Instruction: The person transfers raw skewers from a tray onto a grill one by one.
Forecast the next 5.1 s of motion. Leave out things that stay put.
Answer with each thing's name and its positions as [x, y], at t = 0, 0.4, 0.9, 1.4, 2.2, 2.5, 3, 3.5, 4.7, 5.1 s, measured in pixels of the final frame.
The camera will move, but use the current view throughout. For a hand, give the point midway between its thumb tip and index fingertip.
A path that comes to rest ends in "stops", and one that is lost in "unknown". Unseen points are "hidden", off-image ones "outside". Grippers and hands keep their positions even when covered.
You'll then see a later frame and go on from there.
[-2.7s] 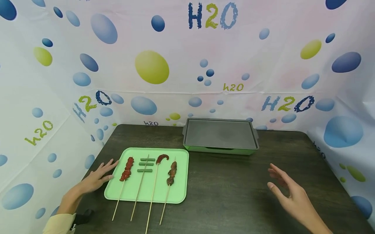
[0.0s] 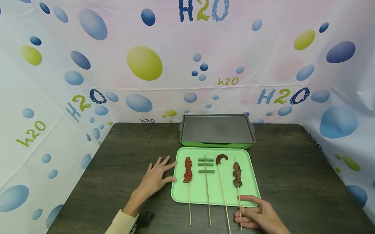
brown meat skewer: [238, 181] [239, 181] [239, 176] [229, 170] [205, 144] [201, 137] [195, 129] stops
right hand: [238, 204] [240, 205] [240, 202] [231, 196] [207, 165] [201, 156] [195, 147] [192, 145] [206, 151] [219, 166]

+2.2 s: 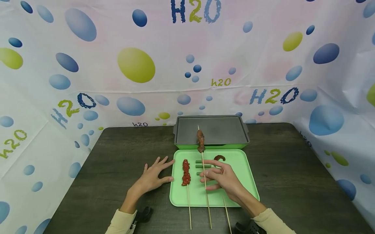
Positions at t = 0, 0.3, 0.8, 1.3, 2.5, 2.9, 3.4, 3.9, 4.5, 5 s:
brown meat skewer: [201, 146] [196, 139] [190, 131] stops
curved octopus tentacle skewer: [216, 160] [216, 160] [216, 160] [216, 160] [216, 160] [216, 160] [216, 160] [216, 160] [213, 167] [215, 166]
right hand: [203, 167] [197, 158] [190, 149] [187, 147] [202, 153] [215, 167] [228, 189] [231, 208] [224, 209] [225, 208]

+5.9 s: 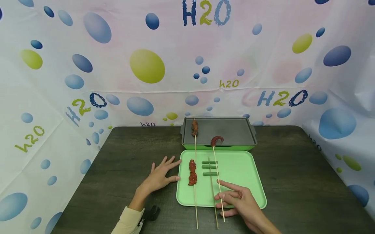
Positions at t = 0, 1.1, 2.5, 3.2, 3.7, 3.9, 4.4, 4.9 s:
curved octopus tentacle skewer: [213, 146] [206, 125] stops
right hand: [218, 187] [208, 154] [208, 153] [226, 176] [230, 195] [227, 199] [217, 198] [213, 196]

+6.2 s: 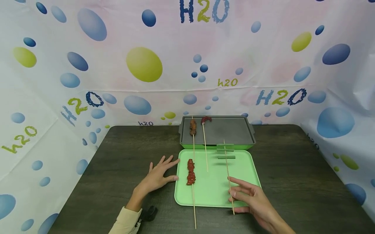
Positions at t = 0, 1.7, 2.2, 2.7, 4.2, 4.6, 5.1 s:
green bean skewer: [226, 157] [224, 126] stops
right hand: [229, 185] [229, 145] [230, 145] [238, 147] [215, 200] [204, 199] [195, 201]

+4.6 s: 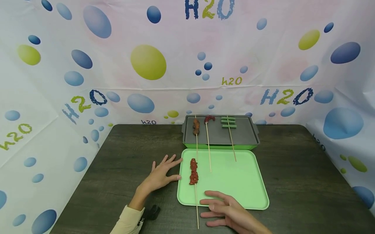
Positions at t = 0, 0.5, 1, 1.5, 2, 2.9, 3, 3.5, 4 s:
red meat skewer: [194, 179] [194, 178] [196, 178] [203, 176] [206, 172] [241, 148] [243, 147] [245, 139] [246, 131]
right hand: [207, 199] [198, 201] [199, 202] [204, 205] [208, 203] [245, 176] [248, 173] [251, 160] [251, 148]

